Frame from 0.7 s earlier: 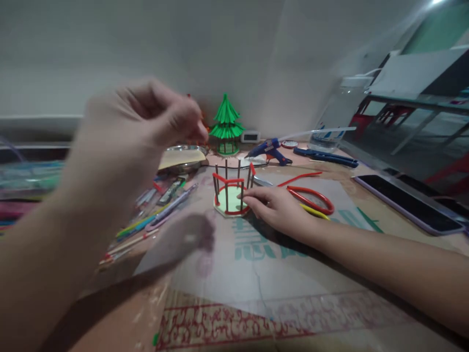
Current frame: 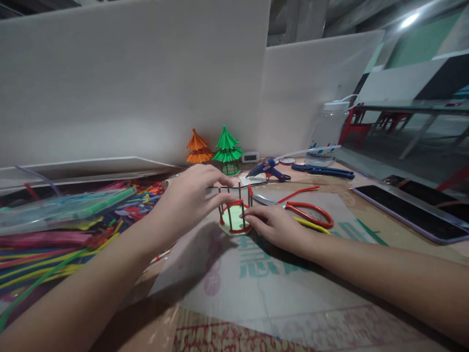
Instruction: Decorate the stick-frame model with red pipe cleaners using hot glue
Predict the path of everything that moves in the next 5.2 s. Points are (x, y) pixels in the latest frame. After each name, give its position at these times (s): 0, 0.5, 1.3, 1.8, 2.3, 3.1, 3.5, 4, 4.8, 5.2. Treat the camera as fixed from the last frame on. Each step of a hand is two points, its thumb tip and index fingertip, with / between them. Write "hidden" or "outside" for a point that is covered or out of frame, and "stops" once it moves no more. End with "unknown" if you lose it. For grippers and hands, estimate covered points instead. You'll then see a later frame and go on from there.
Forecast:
stick-frame model with green base and red trim: (235, 210) (236, 211) (228, 217) (239, 208) (241, 202) (247, 201) (239, 209) stops
left hand: (233, 195)/(233, 187) (226, 204)/(229, 203) (229, 198)/(225, 201) (218, 178)/(215, 183) (239, 213)/(233, 215) (245, 205)/(238, 223) (212, 187)/(215, 177) (237, 228)/(237, 202) (228, 211)/(220, 199) (229, 217)/(228, 209)
right hand: (246, 217)/(239, 219) (246, 218)/(239, 219) (239, 229)/(240, 233) (245, 219)/(247, 226) (245, 218)/(243, 223) (245, 220)/(240, 219) (257, 219)/(272, 225) (259, 204)/(253, 192) (255, 208)/(252, 210) (255, 208)/(252, 210)

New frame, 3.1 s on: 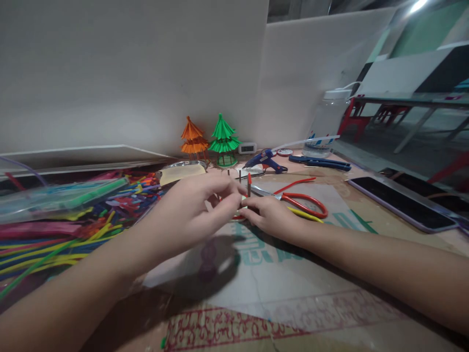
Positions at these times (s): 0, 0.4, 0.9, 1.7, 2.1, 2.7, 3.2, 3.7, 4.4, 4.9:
stick-frame model with green base and red trim: (243, 192) (234, 199) stops
left hand: (239, 195)/(231, 213) (206, 177)/(209, 166) (232, 218)/(232, 193) (223, 201)/(215, 189) (224, 207)/(224, 199) (232, 205)/(229, 210) (234, 207)/(234, 205) (231, 208)/(234, 208) (237, 213)/(239, 213) (235, 213)/(239, 210)
right hand: (240, 210)/(235, 210) (252, 209)/(267, 216) (255, 195)/(249, 183) (250, 199)/(248, 200) (251, 199)/(247, 200) (251, 200)/(247, 201) (250, 199)/(246, 201) (250, 199)/(248, 199) (235, 212)/(236, 206) (239, 220)/(239, 222)

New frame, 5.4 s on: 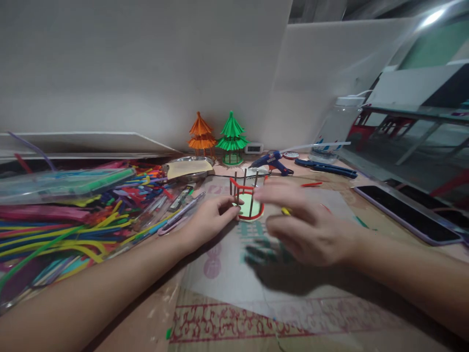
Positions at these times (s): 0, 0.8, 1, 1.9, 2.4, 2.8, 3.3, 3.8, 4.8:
left hand: (241, 208)/(243, 210) (236, 204)/(236, 202) (228, 200)/(224, 195) (250, 219)/(246, 226) (255, 218)/(242, 229) (253, 225)/(240, 223) (245, 210)/(240, 219) (229, 196)/(227, 192) (231, 191)/(231, 194)
right hand: (276, 228)/(264, 235) (269, 180)/(274, 187) (266, 187)/(271, 189) (257, 221)/(240, 216) (259, 215)/(246, 213) (249, 225)/(239, 219) (257, 212)/(254, 215) (258, 284)/(266, 283) (257, 201)/(252, 203)

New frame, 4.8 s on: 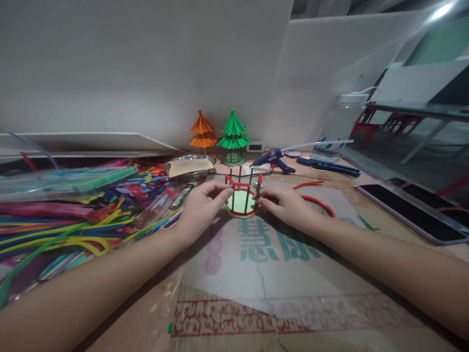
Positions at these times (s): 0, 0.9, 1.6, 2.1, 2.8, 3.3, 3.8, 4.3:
left hand: (232, 189)/(232, 192) (240, 192)/(241, 201) (247, 199)/(242, 198) (238, 193)/(238, 195) (235, 189)/(238, 182) (236, 190)/(239, 183) (235, 189)/(237, 187) (236, 187)/(237, 186)
right hand: (258, 200)/(253, 201) (256, 208)/(253, 209) (255, 209)/(253, 210) (257, 203)/(254, 206) (245, 201)/(238, 196) (240, 200)/(238, 209) stops

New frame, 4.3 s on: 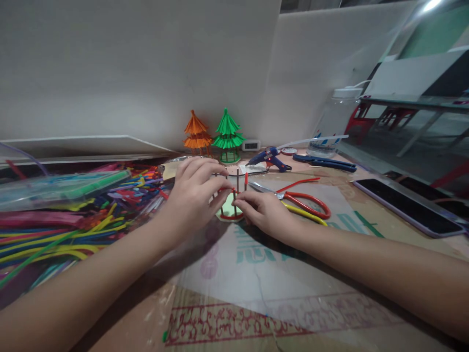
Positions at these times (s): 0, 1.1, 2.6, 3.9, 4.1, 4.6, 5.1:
red pipe cleaner piece: (294, 184) (294, 184) (294, 184) (294, 184) (294, 184) (275, 184) hidden
left hand: (229, 188)/(230, 187) (225, 187)/(230, 165) (216, 194)/(215, 192) (223, 202)/(219, 196) stops
right hand: (234, 202)/(231, 207) (241, 204)/(236, 206) (248, 200)/(241, 200) (280, 168)/(275, 170) (292, 175)/(285, 177) (271, 184)/(270, 187) (291, 164)/(277, 164)

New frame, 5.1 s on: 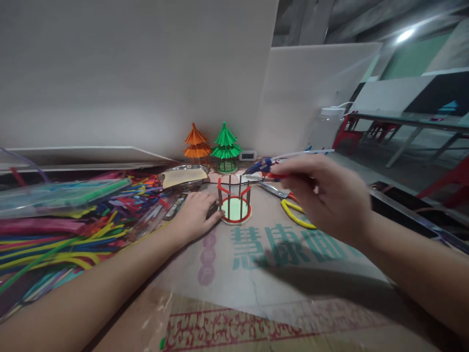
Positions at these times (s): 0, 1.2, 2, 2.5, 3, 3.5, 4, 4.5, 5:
red pipe cleaner piece: (277, 176) (232, 178) (239, 188) (233, 189) (227, 192) stops
left hand: (222, 211)/(220, 205) (233, 186)/(228, 185) (232, 197)/(232, 195) (231, 198)/(232, 194) (230, 199)/(230, 196) (229, 191)/(229, 192) stops
right hand: (280, 177)/(268, 176) (249, 176)/(243, 177) (245, 193)/(245, 197) (241, 187)/(236, 193) (242, 188)/(235, 190) (244, 189)/(236, 192) (246, 193)/(239, 197) (247, 191)/(241, 194) (249, 192)/(243, 194)

